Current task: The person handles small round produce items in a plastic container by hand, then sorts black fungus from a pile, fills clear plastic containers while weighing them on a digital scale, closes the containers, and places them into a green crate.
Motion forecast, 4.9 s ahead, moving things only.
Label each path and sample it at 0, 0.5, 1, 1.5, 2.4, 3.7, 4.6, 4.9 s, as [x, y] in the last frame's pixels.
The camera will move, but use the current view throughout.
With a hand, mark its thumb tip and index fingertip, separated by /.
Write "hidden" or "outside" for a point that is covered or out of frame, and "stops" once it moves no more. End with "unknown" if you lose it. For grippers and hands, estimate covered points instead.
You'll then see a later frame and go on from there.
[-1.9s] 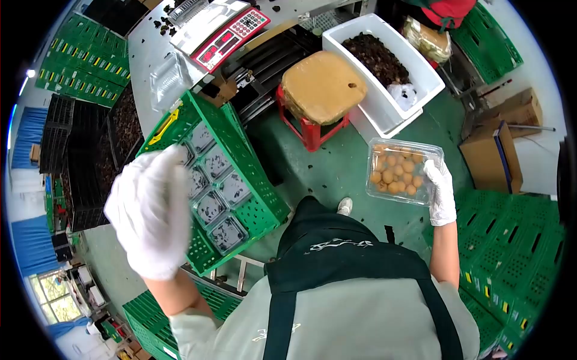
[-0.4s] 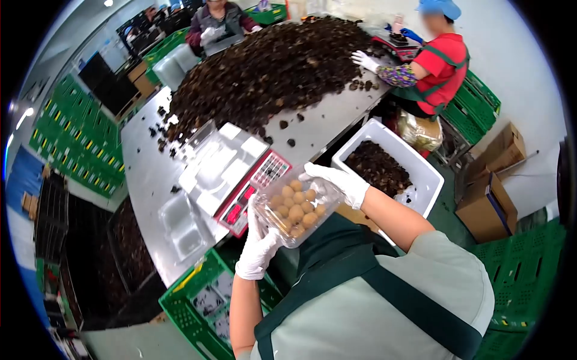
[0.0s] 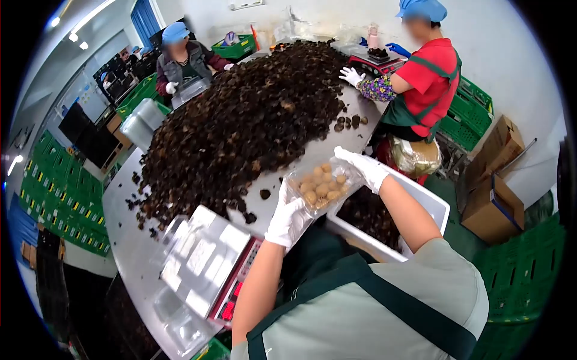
clear clamshell box of round tan fruit: [323, 186] [323, 146] [327, 147] [330, 149] [333, 153] [336, 91] stops
small round tan fruit: hidden hidden hidden hidden hidden [288, 204] [325, 212] [328, 206]
left hand: [305, 203]/[293, 176] [316, 161]/[305, 151] [320, 166]/[304, 151] [319, 162]/[305, 150] [330, 147]/[326, 144] [293, 206]/[287, 200] [328, 218]/[325, 203] [330, 212]/[329, 197]
right hand: [337, 150]/[330, 162] [328, 166]/[319, 149] [330, 159]/[327, 154] [313, 116]/[308, 101] [342, 143]/[340, 151] [325, 130]/[320, 128] [329, 207]/[327, 208] [331, 203]/[331, 204]

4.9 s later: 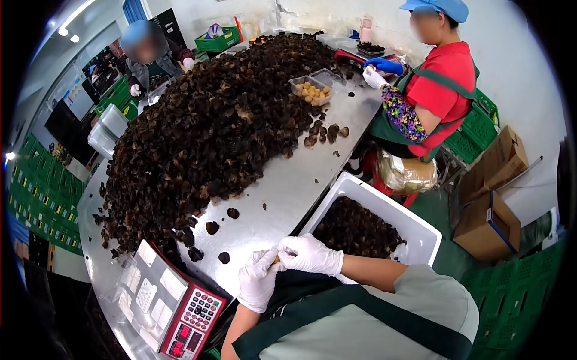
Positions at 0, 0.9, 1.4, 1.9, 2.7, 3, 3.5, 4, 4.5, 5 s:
small round tan fruit: [276, 259] [259, 248] [258, 245] [282, 249] [345, 258] [358, 217] hidden hidden hidden hidden
left hand: [278, 266]/[276, 249] [266, 254]/[255, 239] [251, 252]/[247, 244] [290, 308]/[281, 311] [330, 267]/[328, 263] [342, 258]/[342, 217] outside unknown
right hand: [279, 256]/[280, 256] [262, 243]/[260, 246] [260, 237]/[256, 244] [333, 326]/[310, 319] [342, 258]/[332, 248] [367, 216]/[365, 212] [266, 217]/[281, 217] [257, 206]/[272, 217] [254, 207]/[269, 217] [250, 208]/[266, 218]

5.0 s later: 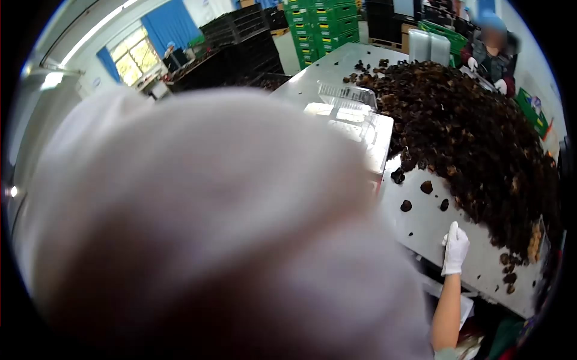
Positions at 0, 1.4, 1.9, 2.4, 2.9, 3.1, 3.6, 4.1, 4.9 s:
clear plastic clamshell container: [266, 129] [266, 129] [266, 129] [329, 98] [326, 131] [341, 139] [342, 134] stops
left hand: [180, 109]/[205, 331] [386, 313]/[376, 321] [384, 286]/[383, 282] [344, 106]/[345, 93] [337, 157]/[337, 150] [339, 171]/[343, 145] [262, 133]/[263, 114] [339, 104]/[344, 95] [416, 143]/[427, 144]
right hand: [455, 221]/[449, 239] [442, 230]/[448, 231] [449, 231]/[447, 236] [460, 235]/[464, 231] [514, 232]/[519, 227] [452, 225]/[453, 217] [450, 234]/[449, 229] [449, 226]/[448, 224] [461, 227]/[457, 224]

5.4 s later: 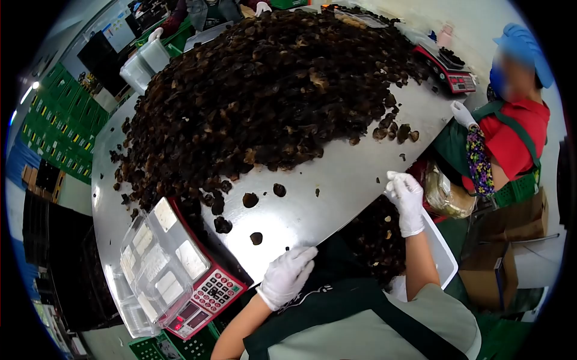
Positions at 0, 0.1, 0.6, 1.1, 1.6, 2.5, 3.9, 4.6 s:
light brown fungus piece: hidden hidden [319, 80] [319, 80] [319, 80] [319, 63] hidden hidden
left hand: [313, 265]/[318, 252] [306, 265]/[311, 254] [304, 246]/[305, 231] [303, 244]/[306, 229] [303, 242]/[304, 225] [301, 243]/[304, 231] stops
right hand: [393, 177]/[387, 175] [383, 183]/[378, 180] [407, 177]/[405, 172] [436, 176]/[435, 169] [421, 168]/[422, 163] [329, 67]/[322, 61] [372, 117]/[375, 111] [360, 99]/[364, 102]

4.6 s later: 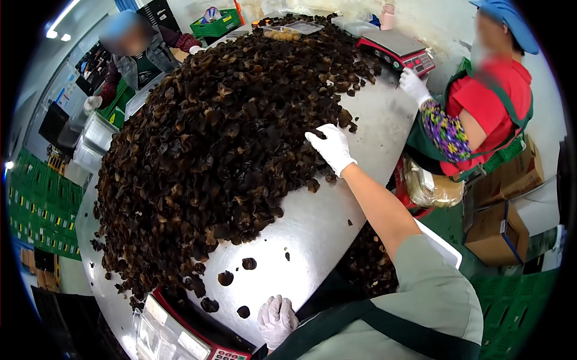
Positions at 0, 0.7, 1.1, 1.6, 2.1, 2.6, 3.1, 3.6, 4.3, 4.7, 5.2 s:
clear plastic clamshell container: [164, 337] [164, 337] [164, 337] [168, 353] [170, 346] [157, 351] [161, 344] [163, 349] stops
handful of black fungus: [316, 144] [264, 213] [205, 278] [162, 353] [176, 359] outside [172, 358] stops
handful of black fungus: hidden hidden hidden hidden hidden hidden [195, 320] [228, 317] [334, 304] [384, 264] outside
left hand: [285, 308]/[286, 301] [262, 348]/[260, 343] outside outside outside outside outside/[159, 359] [214, 338]/[190, 323] [309, 314]/[313, 307] [356, 315]/[350, 275] outside
right hand: [307, 135]/[314, 134] [257, 196]/[243, 198] [189, 267]/[179, 272] outside outside/[139, 359] outside [196, 311]/[184, 320] [230, 301]/[221, 321] [331, 295]/[327, 293] [393, 256]/[363, 257] [284, 219]/[280, 176]

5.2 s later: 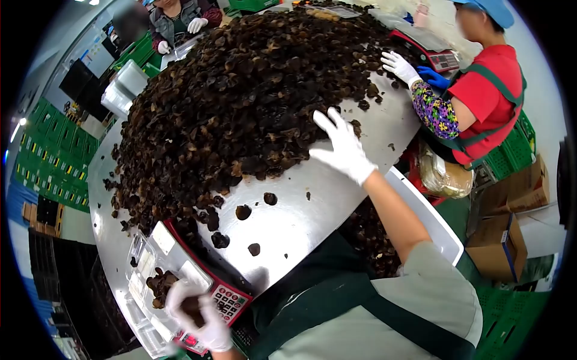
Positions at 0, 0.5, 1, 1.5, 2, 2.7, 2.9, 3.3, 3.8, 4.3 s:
clear plastic clamshell container: [158, 279] [160, 278] [161, 285] [161, 285] [156, 288] [150, 293] stops
handful of black fungus: hidden [302, 137] [260, 164] [150, 305] [158, 296] [157, 289] stops
left hand: [204, 294]/[181, 285] [168, 299]/[146, 287] [151, 324]/[133, 316] [157, 342]/[140, 338] [151, 315]/[135, 306] [134, 306]/[123, 296] [140, 304]/[127, 291] [152, 308]/[138, 298] [153, 310]/[141, 302] [159, 325]/[137, 311]
right hand: [313, 155]/[315, 117] [293, 129]/[294, 121] [254, 145]/[250, 144] [164, 316]/[147, 312] [137, 289]/[131, 282] [137, 273]/[136, 272] [150, 299]/[139, 292] [153, 301]/[142, 297] [144, 288]/[136, 280] [149, 285]/[138, 277]

